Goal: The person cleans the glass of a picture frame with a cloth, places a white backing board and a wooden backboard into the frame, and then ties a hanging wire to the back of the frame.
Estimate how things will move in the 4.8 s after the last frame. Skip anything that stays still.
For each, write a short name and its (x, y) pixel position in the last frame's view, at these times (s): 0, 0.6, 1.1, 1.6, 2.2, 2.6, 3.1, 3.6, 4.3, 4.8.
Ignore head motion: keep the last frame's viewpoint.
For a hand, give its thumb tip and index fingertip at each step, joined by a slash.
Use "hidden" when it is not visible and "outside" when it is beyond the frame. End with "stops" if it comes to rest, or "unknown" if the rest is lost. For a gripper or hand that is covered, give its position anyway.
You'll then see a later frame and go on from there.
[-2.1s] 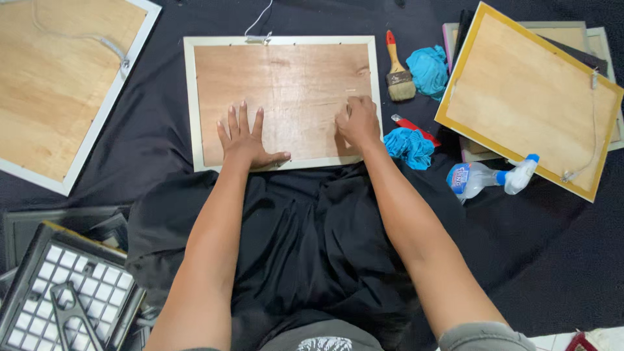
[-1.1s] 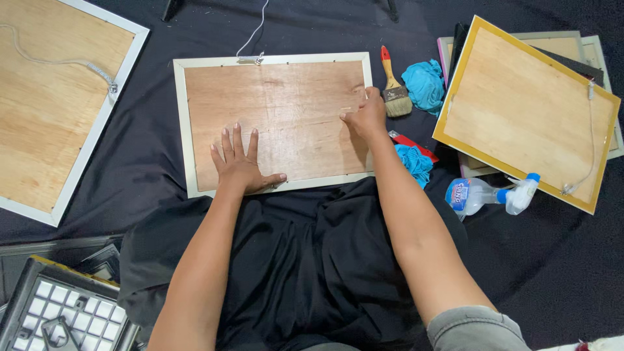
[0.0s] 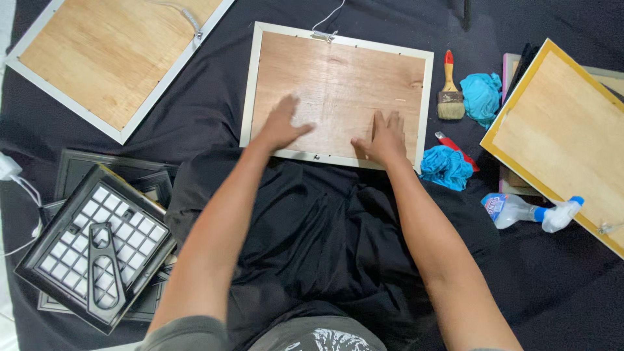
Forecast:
left hand: (316, 129)/(297, 95) (285, 152)/(276, 133) (272, 150)/(267, 138) (274, 123)/(261, 107) (262, 98)/(248, 72) (252, 127)/(240, 134) (258, 122)/(246, 129) (260, 123)/(246, 133) (260, 130)/(242, 139) (268, 121)/(241, 107)
right hand: (352, 142)/(380, 109) (334, 143)/(349, 119) (333, 144)/(357, 118) (332, 143)/(356, 117) (325, 153)/(356, 123) (324, 152)/(358, 122) (286, 130)/(331, 104) (268, 135)/(311, 103) (294, 143)/(313, 112) (435, 175)/(449, 159)

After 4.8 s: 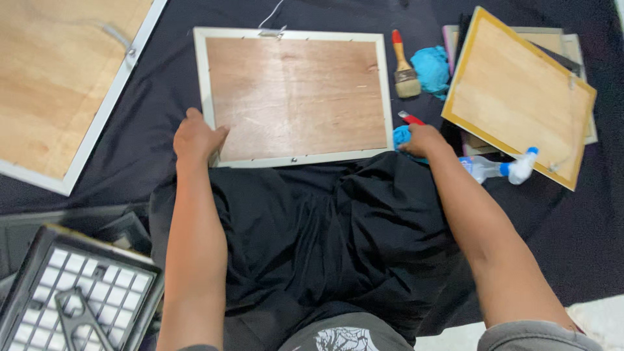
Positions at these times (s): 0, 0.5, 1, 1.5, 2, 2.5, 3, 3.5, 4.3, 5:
crumpled blue cloth: (403, 138) (340, 108) (292, 119) (320, 117) (309, 115) (356, 118) (357, 116) (265, 109) (285, 61) (334, 76)
left hand: (227, 128)/(195, 118) (233, 132)/(199, 119) (236, 133)/(201, 122) (235, 123)/(200, 110) (237, 123)/(202, 113) (235, 121)/(204, 112) (235, 123)/(175, 94) (234, 124)/(175, 95) (237, 125)/(180, 97) (235, 129)/(174, 99)
right hand: (400, 149)/(409, 131) (320, 131)/(335, 109) (298, 141)/(300, 132) (310, 131)/(320, 108) (314, 126)/(314, 112) (341, 134)/(351, 116) (335, 132)/(345, 109) (270, 136)/(254, 113) (289, 101)/(273, 71) (329, 109)/(321, 84)

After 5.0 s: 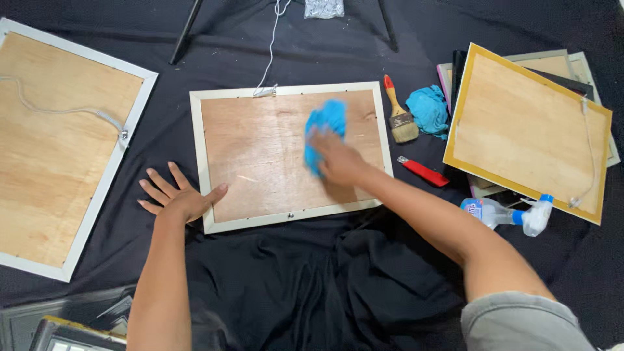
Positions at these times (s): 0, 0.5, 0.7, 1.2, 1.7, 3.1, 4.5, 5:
crumpled blue cloth: (325, 129) (364, 151) (312, 160) (227, 171) (208, 161) (277, 120) (345, 106) (358, 178)
left hand: (230, 188)/(169, 164) (229, 183)/(170, 159) (229, 179)/(172, 157) (217, 164)/(175, 153) (220, 166)/(175, 152) (235, 189)/(173, 161) stops
right hand: (325, 157)/(314, 132) (358, 167)/(362, 139) (316, 171)/(312, 153) (264, 166)/(262, 156) (250, 156)/(245, 144) (303, 134)/(295, 113) (352, 116)/(350, 106) (368, 177)/(363, 163)

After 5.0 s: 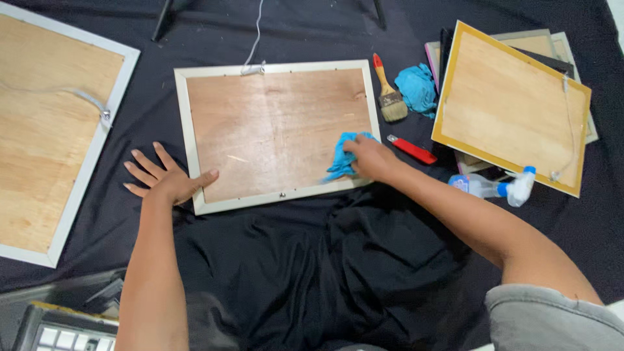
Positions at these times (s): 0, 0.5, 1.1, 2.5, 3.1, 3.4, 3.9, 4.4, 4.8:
crumpled blue cloth: (347, 154) (314, 166) (413, 137) stops
paintbrush with red-tipped handle: (387, 91) (387, 91) (387, 90) (316, 128) (346, 146) (379, 140) (389, 152) (336, 139) (232, 117)
left hand: (219, 174)/(155, 146) (220, 173)/(155, 144) (219, 174)/(155, 147) (219, 168)/(154, 141) (224, 174)/(156, 140) (224, 176)/(154, 143) (224, 178)/(153, 144) (221, 170)/(155, 139) (202, 141)/(158, 135)
right hand: (357, 158)/(351, 144) (323, 165)/(318, 153) (390, 131)/(398, 123) (306, 130)/(306, 126) (338, 148)/(338, 150) (368, 145)/(368, 139) (382, 153)/(392, 154) (325, 137)/(324, 134) (223, 123)/(229, 122)

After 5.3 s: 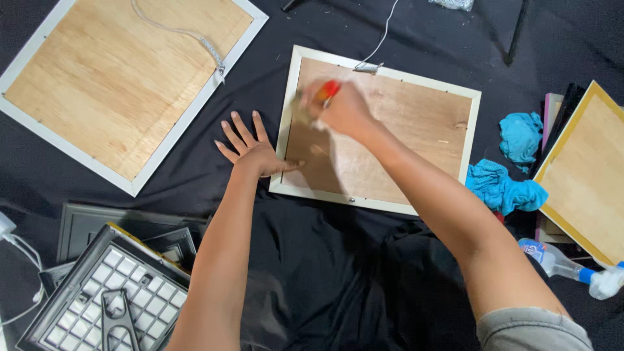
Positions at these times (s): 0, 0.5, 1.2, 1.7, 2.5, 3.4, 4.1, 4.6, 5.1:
paintbrush with red-tipped handle: (315, 100) (401, 103) (492, 129) (480, 171) (479, 170) (490, 180) stops
white hanging cord: (386, 32) (386, 32) (386, 32) (386, 32) (386, 32) (391, 20) (407, 143) (522, 153) (509, 141)
left hand: (305, 168)/(252, 113) (303, 171)/(250, 119) (301, 170)/(247, 120) (300, 168)/(247, 116) (297, 166)/(245, 115) (369, 65)/(358, 43) (331, 147)/(333, 142) (328, 108)/(330, 97) (398, 199)/(400, 184)
right hand: (307, 103)/(307, 99) (398, 101)/(400, 106) (490, 122)/(491, 119) (472, 166)/(475, 157) (476, 162)/(508, 147) (435, 158)/(437, 143) (443, 157)/(438, 163) outside (427, 173)/(418, 167)

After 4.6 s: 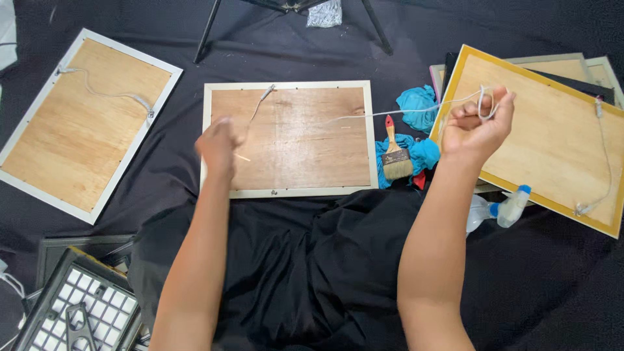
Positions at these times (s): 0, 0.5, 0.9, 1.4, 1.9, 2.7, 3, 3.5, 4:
white hanging cord: (390, 113) (358, 102) (329, 122) stops
left hand: (228, 119)/(232, 111) (291, 174)/(298, 164) (255, 188)/(263, 189) (279, 196)/(275, 185) (268, 192)/(269, 186) (265, 187)/(266, 181) (269, 192)/(273, 186) (277, 192)/(278, 187) (280, 189)/(278, 181)
right hand: (513, 96)/(498, 92) (307, 147)/(301, 144) (300, 189)/(304, 184) (377, 122)/(360, 130) (286, 188)/(289, 187) (290, 192)/(293, 190) (288, 195)/(291, 193) (285, 191)/(288, 187) (286, 185)/(288, 184)

